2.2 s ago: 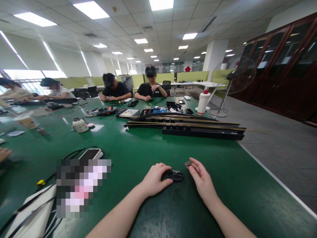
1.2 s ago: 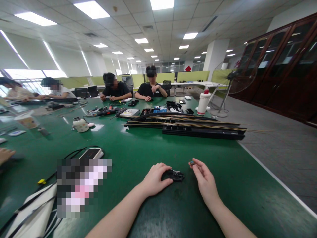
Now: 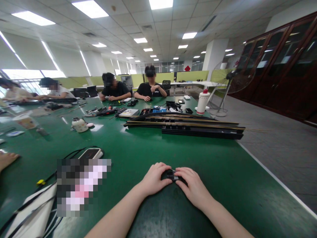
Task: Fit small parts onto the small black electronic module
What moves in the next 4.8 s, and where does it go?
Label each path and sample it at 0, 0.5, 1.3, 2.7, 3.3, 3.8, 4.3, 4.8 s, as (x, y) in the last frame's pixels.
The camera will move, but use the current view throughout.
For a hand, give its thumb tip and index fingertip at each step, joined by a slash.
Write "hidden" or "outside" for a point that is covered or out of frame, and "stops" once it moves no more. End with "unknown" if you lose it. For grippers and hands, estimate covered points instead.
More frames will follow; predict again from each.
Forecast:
small grey wheel-like part: (174, 171) (175, 171) (175, 170) (175, 171) (180, 170) (185, 165) (188, 163) (190, 162)
right hand: (178, 181)/(173, 176) (180, 179)/(176, 168) (180, 177)/(176, 168) (178, 182)/(175, 177) (181, 173)/(180, 169) (185, 168)/(185, 162) (189, 165)/(189, 161) (190, 163)/(191, 161)

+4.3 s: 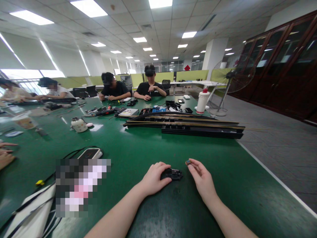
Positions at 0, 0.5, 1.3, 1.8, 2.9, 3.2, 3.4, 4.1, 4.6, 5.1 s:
small grey wheel-like part: (188, 163) (190, 162) (185, 164) (174, 171) (175, 169) (175, 170) (175, 171) (175, 173) (178, 171) (183, 166)
right hand: (188, 165)/(189, 161) (190, 163)/(191, 161) (185, 167)/(185, 163) (178, 177)/(175, 172) (180, 178)/(177, 168) (180, 178)/(176, 168) (179, 178)/(176, 169) (178, 180)/(175, 176) (181, 173)/(179, 169) (184, 168)/(184, 164)

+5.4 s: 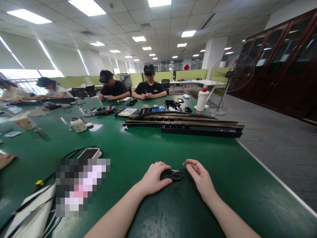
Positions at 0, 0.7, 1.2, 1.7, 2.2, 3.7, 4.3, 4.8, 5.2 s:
small grey wheel-like part: (185, 163) (192, 160) (192, 160) (188, 161) (180, 167) (174, 168) stops
left hand: (171, 182)/(172, 169) (171, 182)/(172, 170) (170, 182)/(172, 170) (171, 182)/(172, 170) (171, 182)/(172, 170) (167, 174)/(171, 164) (166, 172)/(171, 164) (168, 175)/(171, 164) (170, 180)/(171, 167)
right hand: (186, 165)/(186, 162) (193, 160)/(192, 159) (193, 160)/(193, 159) (190, 162)/(189, 160) (181, 170)/(180, 164) (179, 177)/(175, 168) (179, 176)/(175, 168) (178, 177)/(176, 168) (177, 180)/(173, 171)

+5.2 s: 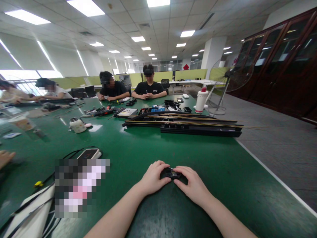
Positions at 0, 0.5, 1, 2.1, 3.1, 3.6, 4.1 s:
small grey wheel-like part: (172, 170) (173, 171) (178, 168) (188, 160) (193, 159) (192, 158) (181, 165)
right hand: (176, 180)/(172, 171) (177, 179)/(174, 174) (180, 172)/(179, 167) (188, 162)/(190, 160) (194, 159)/(195, 157) (193, 159)/(194, 157) (181, 169)/(181, 162)

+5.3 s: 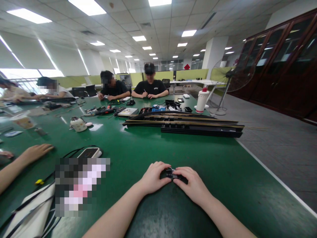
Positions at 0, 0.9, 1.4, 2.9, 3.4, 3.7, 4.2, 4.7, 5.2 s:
small grey wheel-like part: (173, 170) (173, 170) (173, 169) (173, 170) (176, 170) (179, 168) (183, 163) (189, 160) (191, 160)
right hand: (175, 180)/(172, 174) (176, 180)/(173, 170) (178, 180)/(174, 168) (176, 180)/(174, 174) (178, 175)/(177, 169) (180, 171)/(179, 166) (184, 166)/(185, 162) (189, 162)/(189, 161) (192, 161)/(191, 160)

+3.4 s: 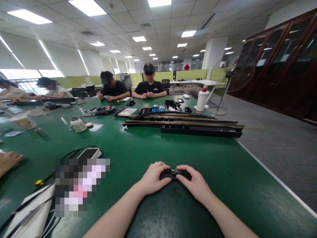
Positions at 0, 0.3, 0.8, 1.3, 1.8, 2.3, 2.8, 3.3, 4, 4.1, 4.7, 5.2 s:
small grey wheel-like part: (176, 171) (179, 168) (183, 163) (189, 161) (191, 161) (191, 160) (191, 159) (191, 159) (191, 159) (191, 159) (190, 159) (184, 163)
right hand: (178, 175)/(177, 170) (180, 171)/(179, 167) (184, 166)/(185, 163) (189, 163)/(189, 161) (192, 161)/(191, 160) (192, 161)/(191, 160) (191, 161)/(191, 160) (192, 161)/(191, 160) (192, 160)/(191, 160) (192, 160)/(191, 160) (191, 160)/(190, 159) (185, 165)/(185, 160)

